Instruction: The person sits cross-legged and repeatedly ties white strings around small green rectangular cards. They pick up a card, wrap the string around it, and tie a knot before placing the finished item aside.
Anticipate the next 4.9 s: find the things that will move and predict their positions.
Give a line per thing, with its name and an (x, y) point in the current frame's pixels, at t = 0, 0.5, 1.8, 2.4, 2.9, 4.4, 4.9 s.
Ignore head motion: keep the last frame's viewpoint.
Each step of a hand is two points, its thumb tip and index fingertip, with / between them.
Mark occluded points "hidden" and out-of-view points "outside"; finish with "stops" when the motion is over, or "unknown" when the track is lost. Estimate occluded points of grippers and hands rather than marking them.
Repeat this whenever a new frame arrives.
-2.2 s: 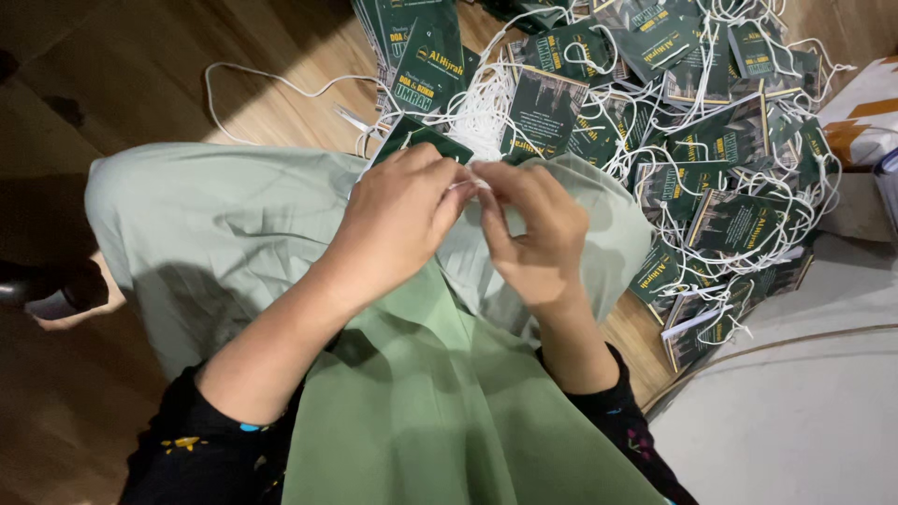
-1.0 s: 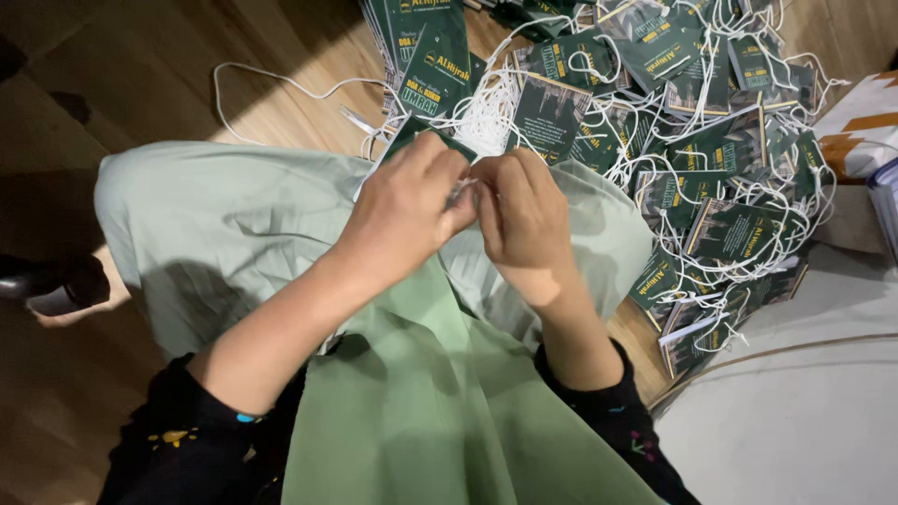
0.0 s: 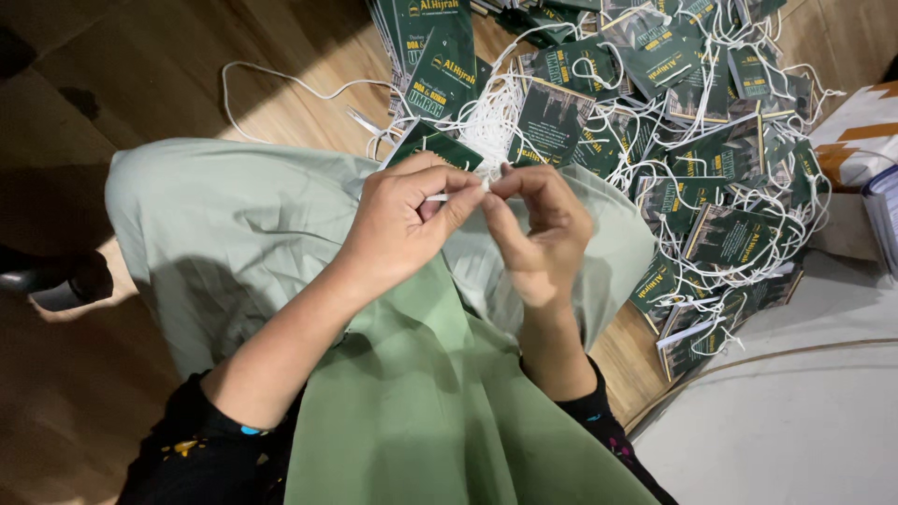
green booklet: (432, 153) (432, 153) (524, 93) (553, 90) stops
green booklet: (439, 80) (439, 80) (439, 80) (439, 80) (439, 80) (520, 150) (521, 152)
white string: (474, 187) (467, 199) (544, 51) (568, 27) stops
white string: (290, 79) (290, 79) (298, 85) (393, 117) (466, 97) (525, 163) (523, 164)
left hand: (480, 191)/(484, 188) (476, 198)/(461, 195) outside (404, 81)/(403, 90) (428, 53)/(419, 75) (507, 168)/(494, 150) (507, 173)/(497, 154)
right hand: (483, 193)/(498, 189) (493, 203)/(497, 200) (561, 98)/(563, 91) (409, 106)/(398, 101) (542, 90)/(547, 70) (543, 153)/(541, 164) (539, 151)/(537, 162)

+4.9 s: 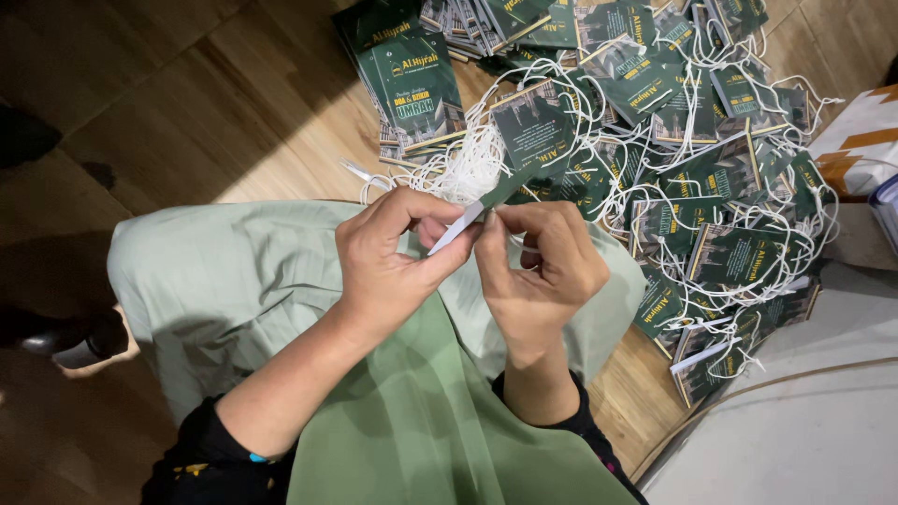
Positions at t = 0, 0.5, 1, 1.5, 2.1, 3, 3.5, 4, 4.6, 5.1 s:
green booklet: (480, 206) (474, 208) (469, 213) (465, 226) (443, 211) (309, 200) (318, 212) (387, 282) (365, 258) (391, 269)
white string: (492, 212) (508, 230) (489, 215) (498, 238) (502, 256) (372, 161) (388, 173) (433, 265) (437, 232) (420, 236)
left hand: (471, 225)/(457, 210) (471, 223)/(453, 208) (467, 229)/(452, 214) (479, 247)/(467, 236) (457, 250)/(469, 256) (253, 150)/(229, 89) (257, 179)/(239, 139) (373, 252)/(374, 221) (440, 238)/(445, 223) (402, 208)/(388, 216)
right hand: (496, 206)/(494, 216) (489, 223)/(508, 211) (489, 217)/(498, 212) (501, 222)/(500, 234) (533, 244)/(532, 214) (440, 260)/(444, 275) (627, 170)/(627, 179) (527, 195)/(527, 233) (449, 226)/(448, 248) (487, 212)/(487, 202)

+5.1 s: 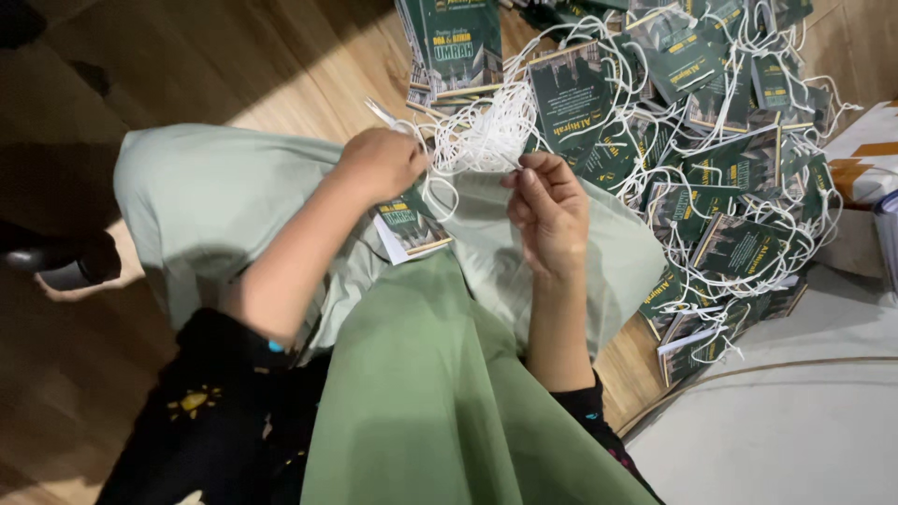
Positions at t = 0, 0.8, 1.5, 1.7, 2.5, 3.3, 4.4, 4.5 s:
green booklet: (407, 222) (416, 223) (425, 166) (423, 165) (425, 165) (493, 212) (505, 219) (507, 219)
white string: (446, 189) (488, 180) (554, 194) (557, 181) (513, 252) (479, 236) (486, 254) (488, 259)
left hand: (428, 157)/(409, 165) (433, 182)/(417, 173) (427, 144)/(413, 149) (430, 160)/(415, 115) (431, 144)/(426, 111) (483, 223)/(500, 180) (494, 244)/(510, 197) (494, 247)/(512, 199)
right hand: (526, 172)/(526, 161) (597, 188)/(598, 185) (691, 180)/(687, 182) (741, 190)/(733, 197) (810, 302)/(879, 303) (556, 205)/(557, 206) (559, 210)/(561, 211) (560, 211)/(561, 213)

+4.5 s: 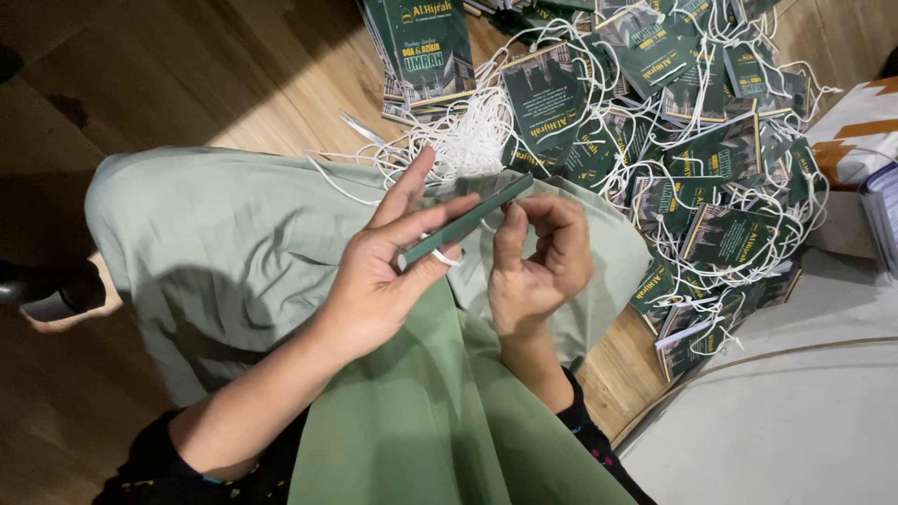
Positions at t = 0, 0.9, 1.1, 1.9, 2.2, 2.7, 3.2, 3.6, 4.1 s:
green booklet: (466, 220) (474, 234) (477, 243) (479, 254) (471, 243) (482, 258) (465, 247) (474, 261) (462, 255)
white string: (452, 261) (456, 275) (392, 228) (385, 214) (383, 213) (383, 215) (376, 216) stops
left hand: (455, 248)/(472, 200) (465, 261)/(480, 215) (460, 273)/(485, 224) (458, 280)/(488, 244) (447, 273)/(475, 225) (453, 286)/(492, 252) (440, 282)/(471, 230) (403, 306)/(484, 257) (443, 279)/(468, 238)
right hand: (519, 209)/(523, 211) (524, 218)/(533, 218) (528, 216)/(533, 220) (538, 240)/(518, 244) (516, 233)/(545, 231) (534, 242)/(533, 254) (522, 230)/(526, 231) (530, 243)/(519, 270) (516, 235)/(528, 237)

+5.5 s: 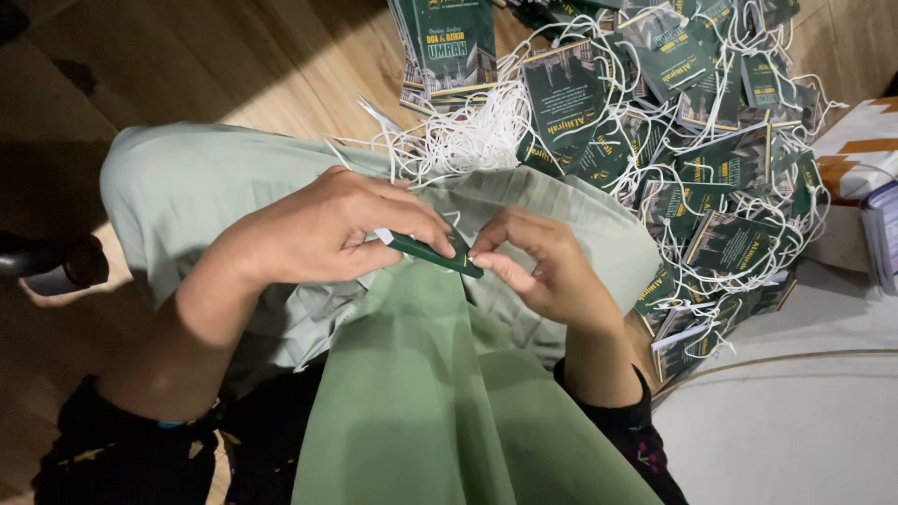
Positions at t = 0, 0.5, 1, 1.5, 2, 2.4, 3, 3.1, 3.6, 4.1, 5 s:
green booklet: (428, 250) (401, 283) (423, 309) (426, 251) (385, 251) stops
white string: (456, 224) (521, 257) (491, 287) (545, 200) (500, 178) (512, 179) (501, 200) (501, 200) (512, 206) stops
left hand: (387, 245)/(447, 253) (387, 291)/(439, 307) (415, 318)/(459, 337) (397, 262)/(451, 249) (485, 177)/(515, 156) (508, 192)/(508, 181) (503, 199)/(495, 194) (497, 196)/(491, 193) (508, 214)/(506, 197) (514, 216)/(509, 205) (508, 217)/(510, 209)
right hand: (477, 257)/(478, 258) (615, 249)/(643, 159) (465, 209)/(445, 183) (714, 141)/(695, 155) (499, 187)/(501, 186) (516, 186)/(529, 175) (499, 212)/(515, 199) (501, 209)/(513, 204) (510, 209)/(525, 203) (508, 219)/(531, 197) (516, 216)/(524, 210)

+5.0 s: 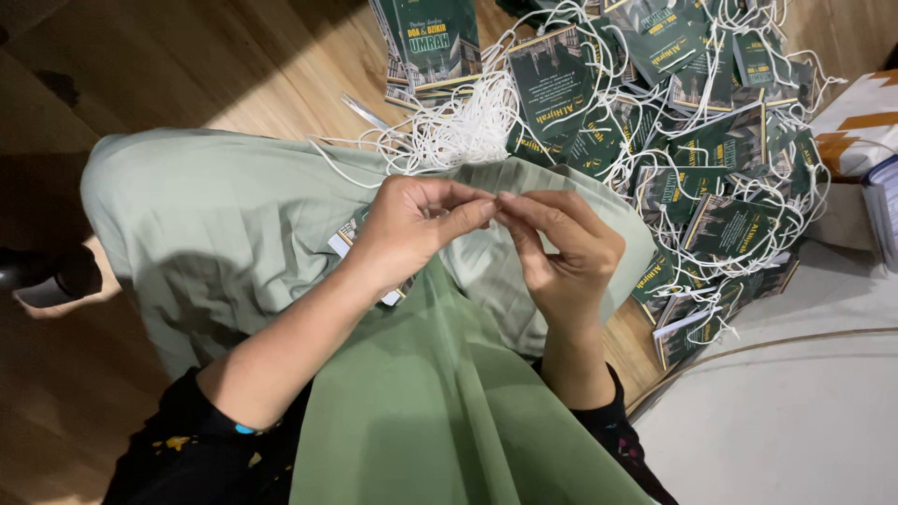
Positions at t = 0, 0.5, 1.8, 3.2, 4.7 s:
white string: (495, 201) (500, 196) (506, 196) (467, 182) (469, 168)
left hand: (491, 209)/(494, 200) (494, 200)/(497, 189) (493, 192)/(503, 201) (475, 187)/(480, 191) (463, 171)/(466, 163)
right hand: (497, 207)/(505, 200) (499, 195)/(508, 183) (524, 188)/(523, 184) (481, 189)/(483, 182) (469, 177)/(473, 175)

